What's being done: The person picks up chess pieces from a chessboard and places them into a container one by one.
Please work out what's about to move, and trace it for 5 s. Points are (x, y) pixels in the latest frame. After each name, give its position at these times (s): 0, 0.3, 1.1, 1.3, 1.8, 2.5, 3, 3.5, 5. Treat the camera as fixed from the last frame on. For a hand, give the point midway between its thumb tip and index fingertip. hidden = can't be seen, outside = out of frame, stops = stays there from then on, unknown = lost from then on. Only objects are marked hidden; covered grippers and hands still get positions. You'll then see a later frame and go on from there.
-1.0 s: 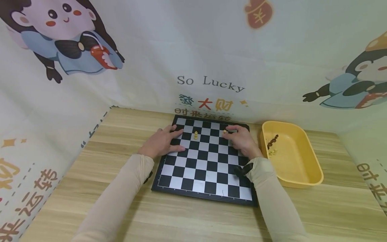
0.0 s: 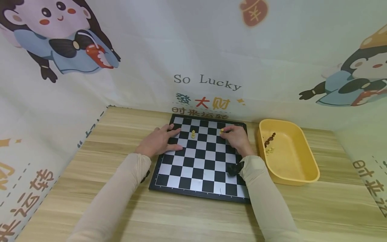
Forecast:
cream chess piece: (222, 131) (222, 131) (220, 129) (222, 128) (230, 127) (246, 129) (259, 139) (271, 143) (275, 144)
right hand: (215, 132) (215, 132) (213, 131) (215, 130) (222, 128) (237, 131) (249, 140) (261, 142) (265, 144)

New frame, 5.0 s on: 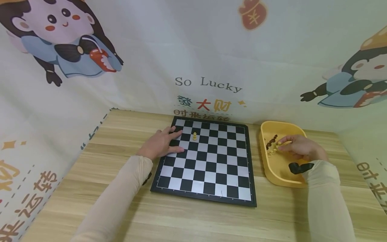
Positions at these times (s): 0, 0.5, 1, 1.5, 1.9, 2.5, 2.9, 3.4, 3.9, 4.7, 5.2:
right hand: (267, 145) (267, 146) (266, 142) (258, 133) (238, 132) (214, 132) (202, 133) (193, 133) (190, 134) stops

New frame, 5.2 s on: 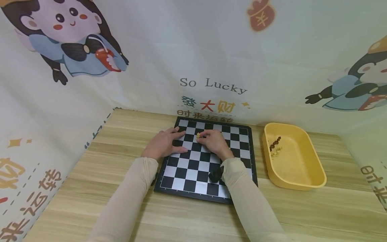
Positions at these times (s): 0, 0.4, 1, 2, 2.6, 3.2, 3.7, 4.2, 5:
cream chess piece: (198, 136) (198, 135) (205, 132) (240, 126) (260, 125) (278, 139) (285, 139) (285, 138) (281, 143)
right hand: (192, 137) (192, 137) (200, 134) (230, 128) (248, 129) (266, 141) (273, 139) (274, 139) (270, 144)

